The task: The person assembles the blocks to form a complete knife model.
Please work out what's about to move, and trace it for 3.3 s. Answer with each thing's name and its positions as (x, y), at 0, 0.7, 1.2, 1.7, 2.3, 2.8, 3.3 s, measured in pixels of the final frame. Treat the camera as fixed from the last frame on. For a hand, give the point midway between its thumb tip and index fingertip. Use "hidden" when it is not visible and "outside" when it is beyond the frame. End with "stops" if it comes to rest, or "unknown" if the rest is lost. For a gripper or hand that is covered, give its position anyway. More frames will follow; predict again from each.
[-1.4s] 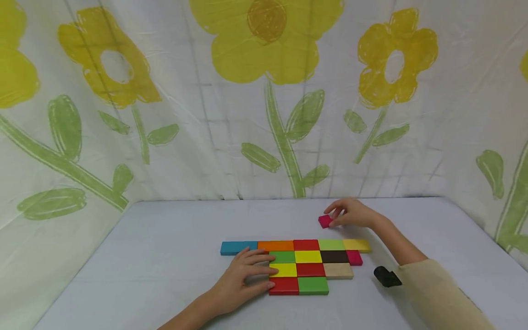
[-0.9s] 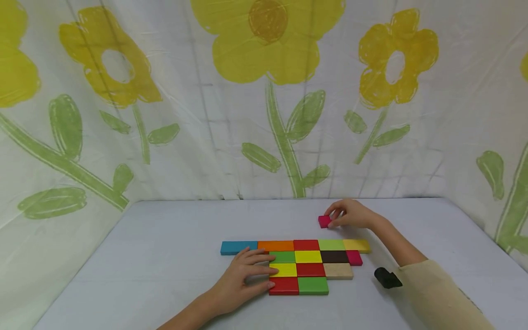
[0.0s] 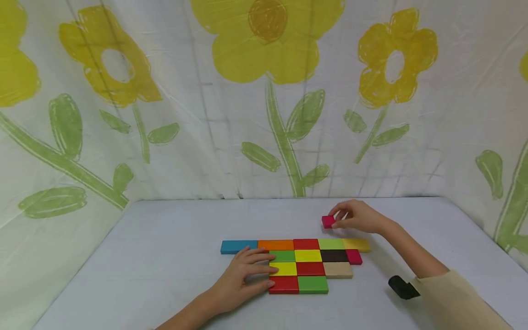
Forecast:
small magenta square block: (328, 221) (334, 234) (335, 249) (335, 268) (335, 281) (335, 283) hidden
right hand: (328, 224) (333, 238) (335, 253) (335, 272) (336, 286) (334, 286) unknown

